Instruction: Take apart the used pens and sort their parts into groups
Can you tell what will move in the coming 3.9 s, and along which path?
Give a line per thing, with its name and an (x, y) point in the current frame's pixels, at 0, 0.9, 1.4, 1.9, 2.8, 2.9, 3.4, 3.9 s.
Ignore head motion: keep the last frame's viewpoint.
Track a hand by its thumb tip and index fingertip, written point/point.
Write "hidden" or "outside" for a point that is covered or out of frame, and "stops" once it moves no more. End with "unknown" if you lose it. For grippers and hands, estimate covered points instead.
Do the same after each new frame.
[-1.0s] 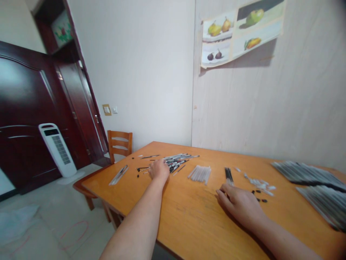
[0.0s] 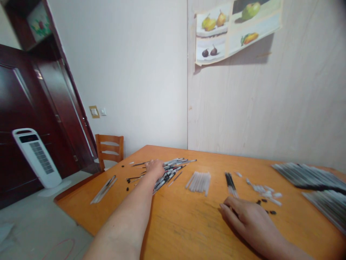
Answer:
clear plastic pen: hidden hidden hidden (209, 171) (217, 173) stops
left hand: (163, 168)/(164, 169) (166, 164)/(166, 165) (171, 160)/(173, 160) (221, 181)/(227, 182) (228, 176)/(224, 177) (228, 176)/(224, 177) (223, 173)/(220, 177) (225, 174)/(221, 178)

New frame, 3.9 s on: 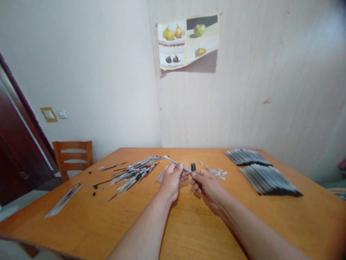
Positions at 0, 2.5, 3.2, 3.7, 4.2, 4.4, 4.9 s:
clear plastic pen: (178, 165) (185, 168) (181, 170) (182, 171) stops
left hand: (184, 164)/(183, 168) (187, 168)/(188, 175) (181, 171)/(184, 172) (185, 168)/(183, 169) stops
right hand: (193, 173)/(193, 179) (227, 171)/(226, 171) (226, 169)/(224, 171) (192, 177)/(190, 188) (193, 175)/(193, 184) (191, 179)/(195, 183) (194, 181)/(197, 183)

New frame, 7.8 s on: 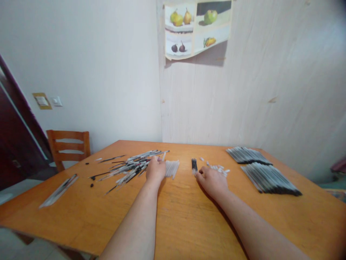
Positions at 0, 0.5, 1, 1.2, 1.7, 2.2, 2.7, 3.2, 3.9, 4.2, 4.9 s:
clear plastic pen: (163, 158) (164, 164) (166, 166) (166, 167) hidden hidden hidden hidden hidden hidden hidden
clear plastic pen: hidden hidden hidden hidden hidden hidden hidden hidden (167, 144) (187, 149) (189, 157)
left hand: (162, 162)/(161, 161) (164, 167)/(165, 166) (164, 168)/(165, 167) (164, 169)/(165, 167) (164, 165)/(165, 164) (146, 158)/(147, 158) (146, 156)/(146, 156) (148, 158)/(146, 156) (164, 148)/(165, 147) (188, 157)/(189, 155) (190, 158)/(192, 158)
right hand: (198, 172)/(201, 176) (197, 173)/(200, 179) (196, 175)/(198, 181) (195, 176)/(197, 182) (189, 182)/(192, 189) (186, 184)/(189, 191) (186, 181)/(189, 187) (187, 181)/(190, 187) (189, 178)/(191, 184) (196, 168)/(196, 176) (199, 167)/(194, 173)

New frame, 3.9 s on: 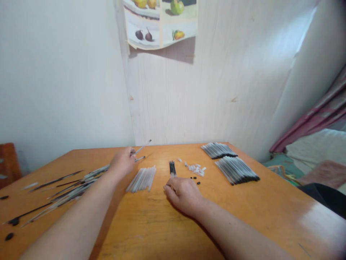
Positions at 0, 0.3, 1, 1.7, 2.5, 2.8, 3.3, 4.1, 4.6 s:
clear plastic pen: (139, 149) (163, 154) (165, 163) (164, 166) (160, 162) (165, 163) (174, 170) (165, 166) (164, 166)
left hand: (136, 156)/(137, 154) (165, 163)/(166, 160) (167, 164)/(169, 164) (162, 161)/(162, 166) (164, 166)/(165, 169) (167, 170)/(168, 170) (170, 173)/(173, 173) (173, 165)/(172, 168) (171, 165)/(171, 169)
right hand: (167, 188)/(170, 193) (174, 174)/(175, 183) (177, 172)/(173, 180) (174, 175)/(177, 185) (197, 167)/(197, 168) (198, 165)/(198, 166) (185, 164)/(184, 176) (180, 170)/(182, 179) (180, 171)/(180, 178)

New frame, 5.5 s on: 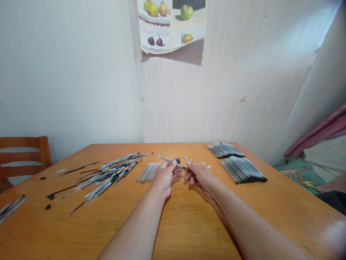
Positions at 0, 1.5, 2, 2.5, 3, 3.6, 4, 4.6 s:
clear plastic pen: (171, 162) (167, 164) (167, 163) (141, 157) (146, 157) (152, 166) (152, 169) hidden
left hand: (177, 160)/(176, 164) (172, 161)/(172, 165) (172, 162)/(173, 164) (148, 154)/(150, 157) (150, 160)/(152, 162) (150, 174)/(150, 171) (151, 176)/(151, 173) (150, 165)/(151, 164)
right hand: (186, 163)/(186, 173) (199, 174)/(198, 176) (187, 171)/(189, 176) (194, 168)/(195, 172) (187, 171)/(189, 175) (186, 169)/(187, 174) (186, 169)/(188, 174) (173, 181)/(179, 189)

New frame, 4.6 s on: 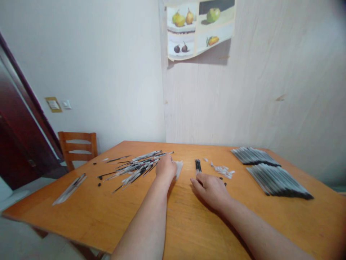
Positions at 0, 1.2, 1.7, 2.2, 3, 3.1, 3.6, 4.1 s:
clear plastic pen: hidden hidden hidden (169, 144) (177, 152) (174, 153) (182, 153) (196, 160)
small clear pen tip: hidden hidden hidden hidden (200, 172) (200, 168) (226, 169) hidden
right hand: (193, 179)/(199, 188) (191, 187)/(196, 195) (192, 186)/(197, 194) (192, 178)/(194, 186) (197, 171)/(202, 181) (201, 169)/(204, 179) (227, 168)/(228, 170) (222, 160)/(220, 169)

